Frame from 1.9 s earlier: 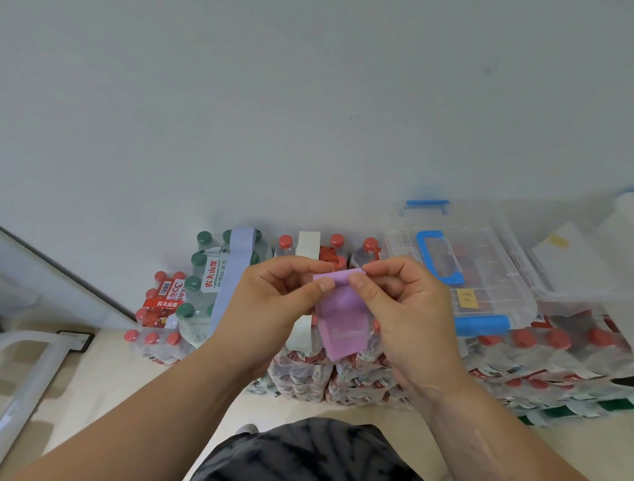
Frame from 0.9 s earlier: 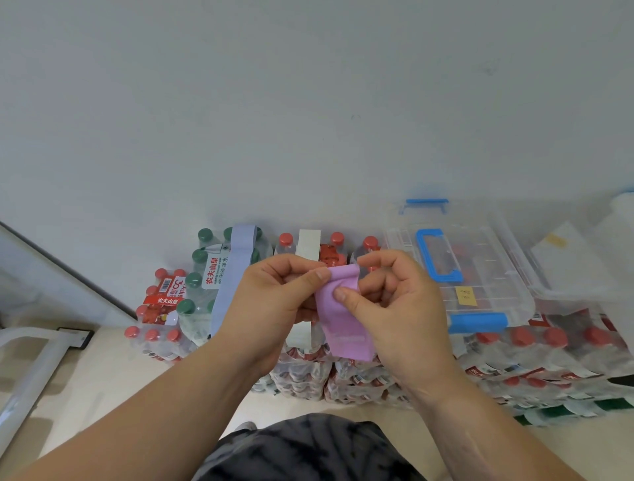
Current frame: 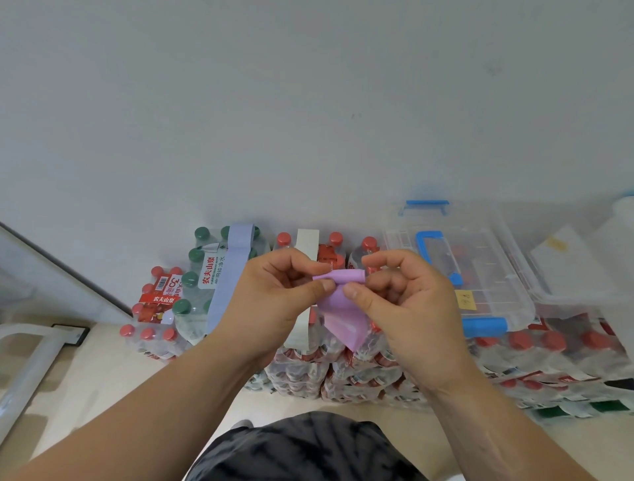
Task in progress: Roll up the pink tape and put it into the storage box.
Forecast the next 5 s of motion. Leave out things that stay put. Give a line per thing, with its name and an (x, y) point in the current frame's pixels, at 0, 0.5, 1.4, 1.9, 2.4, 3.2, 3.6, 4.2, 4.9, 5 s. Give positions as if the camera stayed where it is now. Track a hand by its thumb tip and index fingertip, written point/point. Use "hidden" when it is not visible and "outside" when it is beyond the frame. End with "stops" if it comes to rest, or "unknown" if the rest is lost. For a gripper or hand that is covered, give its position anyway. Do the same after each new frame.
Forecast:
pink tape band: (343, 308) (345, 302) (338, 308) (341, 307) (347, 305) (346, 302) (360, 320) (352, 322) stops
left hand: (330, 287)/(331, 276) (339, 277)/(345, 262) (335, 280)/(339, 264) (336, 274)/(341, 261) (340, 280)/(342, 263) (339, 278)/(339, 267) (350, 312)/(355, 261) (337, 338)/(341, 284) (328, 322)/(358, 272) (334, 327)/(355, 265)
right hand: (349, 285)/(361, 263) (357, 272)/(365, 275) (353, 265)/(358, 275) (359, 270)/(362, 276) (359, 275)/(366, 265) (361, 274)/(371, 267) (350, 285)/(349, 271) (345, 298)/(354, 278) (332, 289)/(351, 277) (336, 289)/(355, 277)

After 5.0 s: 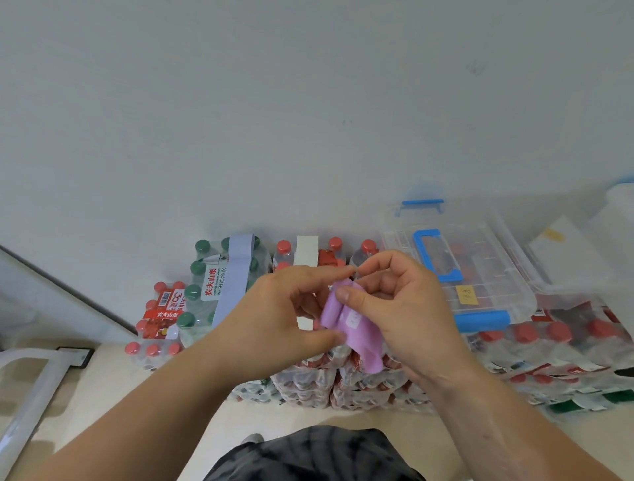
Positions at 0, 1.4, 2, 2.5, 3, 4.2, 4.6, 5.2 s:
pink tape band: (352, 323) (343, 307) (278, 280) (244, 280) (266, 293) (509, 325) (524, 329) (496, 327)
clear lid with blue handle: (457, 267) (457, 267) (457, 267) (457, 267) (457, 267) (457, 267) (457, 267) (443, 257)
left hand: (337, 328)/(354, 265) (341, 288)/(346, 272) (278, 273)/(277, 262) (252, 269)/(246, 265) (271, 289)/(273, 273) (518, 331)/(510, 319) (508, 316)/(508, 294) (459, 332)/(476, 315)
right hand: (336, 290)/(355, 278) (353, 288)/(358, 275) (288, 282)/(302, 259) (255, 270)/(257, 244) (272, 280)/(287, 269) (530, 324)/(540, 307) (527, 310)/(540, 303) (505, 309)/(516, 307)

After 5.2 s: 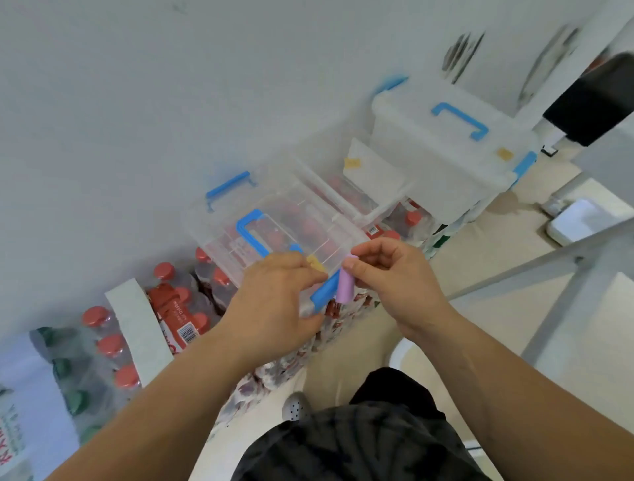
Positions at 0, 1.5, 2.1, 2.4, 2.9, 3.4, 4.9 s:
pink tape band: (346, 284) (348, 293) (355, 312) (363, 305) (348, 286) (350, 282) (264, 268)
clear lid with blue handle: (277, 233) (276, 250) (295, 244) (304, 230) (296, 203) (341, 179) (93, 365)
left hand: (319, 311)/(326, 282) (313, 343)/(306, 293) (323, 321)/(310, 299) (318, 299)/(304, 282) (290, 257)/(283, 238) (340, 225)/(324, 208) (197, 353)/(181, 354)
right hand: (345, 262)/(352, 256) (346, 274)/(348, 263) (350, 295)/(356, 287) (360, 287)/(363, 271) (343, 263)/(344, 220) (348, 257)/(346, 229) (242, 255)/(256, 253)

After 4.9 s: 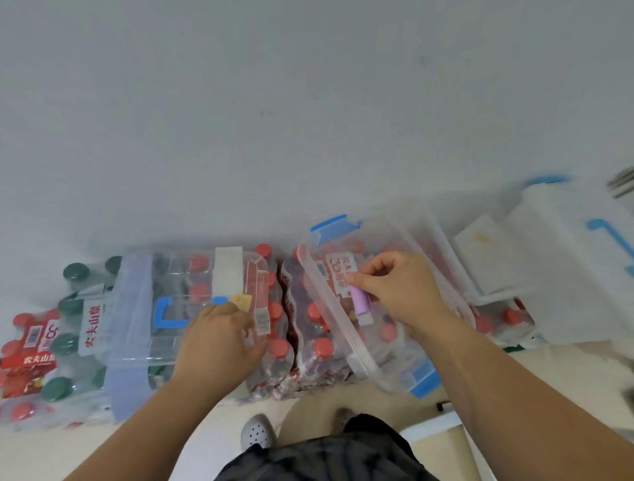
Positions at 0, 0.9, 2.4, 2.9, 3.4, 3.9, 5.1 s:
pink tape band: (360, 298) (321, 275) (331, 271) stops
clear lid with blue handle: (190, 307) (192, 299) (192, 299) (180, 305) (178, 306) (262, 238) (393, 290)
clear storage box with blue latches: (381, 312) (377, 297) (382, 292) stops
left hand: (267, 341)/(251, 334) (324, 238)/(328, 241) (291, 232)/(284, 220) (144, 300)/(119, 286) (140, 317)/(108, 300) (198, 209)/(152, 174) (385, 262)/(376, 214)
right hand: (348, 276)/(363, 282) (317, 264)/(327, 266) (346, 224)/(333, 219) (206, 293)/(221, 272) (220, 289)/(237, 266) (352, 230)/(381, 186) (459, 321)/(464, 319)

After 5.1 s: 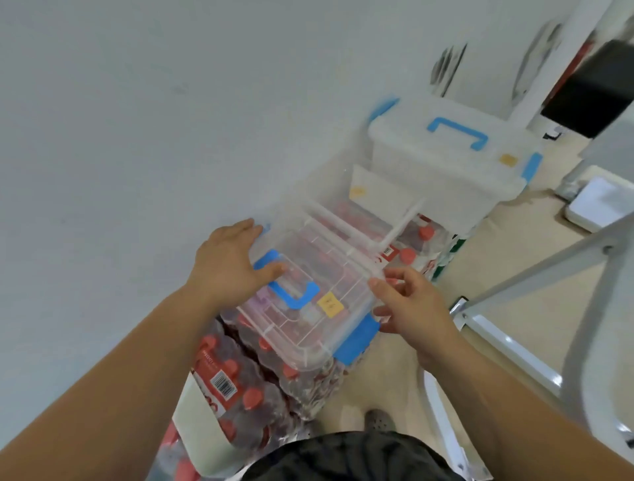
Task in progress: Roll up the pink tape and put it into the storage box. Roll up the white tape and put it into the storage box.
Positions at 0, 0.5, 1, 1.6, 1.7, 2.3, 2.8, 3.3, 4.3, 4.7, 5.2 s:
white tape band: (201, 426) (201, 426) (201, 426) (201, 426) (201, 426) (201, 426) (201, 426) (201, 426) (207, 393) (198, 405) (153, 455)
clear lid with blue handle: (305, 288) (310, 294) (309, 291) (299, 288) (299, 291) (309, 292) (307, 288) (314, 274) stops
clear storage box with blue latches: (306, 300) (311, 306) (311, 303) (301, 300) (301, 300) (310, 300) (308, 296) (320, 280) stops
left hand: (287, 267)/(260, 226) (348, 309)/(329, 240) (339, 295)/(342, 263) (266, 259)/(257, 238) (254, 257)/(235, 234) (250, 250)/(224, 238) (248, 250)/(240, 238) (192, 333)/(169, 312) (138, 371)/(129, 350) (121, 368)/(123, 347) (72, 442)/(80, 432)
right hand: (371, 276)/(377, 270) (372, 279)/(374, 286) (362, 320)/(360, 306) (309, 283)/(307, 247) (280, 276)/(275, 244) (269, 289)/(264, 260) (267, 287)/(261, 258) (220, 303)/(222, 273) (166, 345)/(164, 324) (146, 350)/(141, 354) (102, 426)/(94, 422)

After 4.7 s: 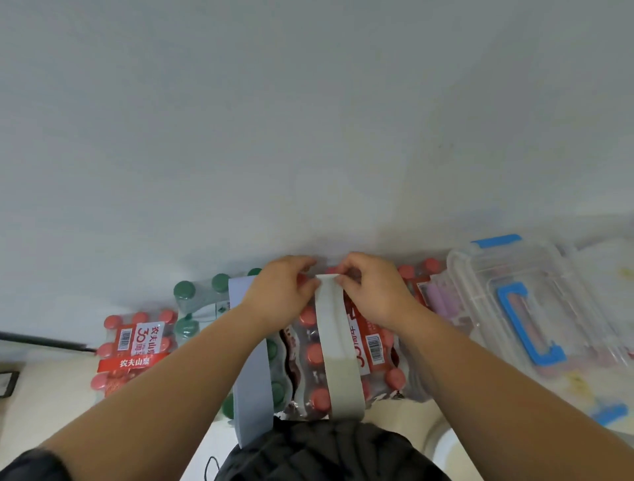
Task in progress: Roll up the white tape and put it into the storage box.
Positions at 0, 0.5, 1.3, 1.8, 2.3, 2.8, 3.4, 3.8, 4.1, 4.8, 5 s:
white tape band: (339, 347) (368, 387) outside outside outside outside outside outside outside outside outside
left hand: (317, 278)/(320, 260) (361, 347)/(391, 351) outside outside outside outside outside outside outside outside outside
right hand: (338, 276)/(336, 277) (389, 352)/(391, 346) outside outside outside outside outside outside outside outside outside

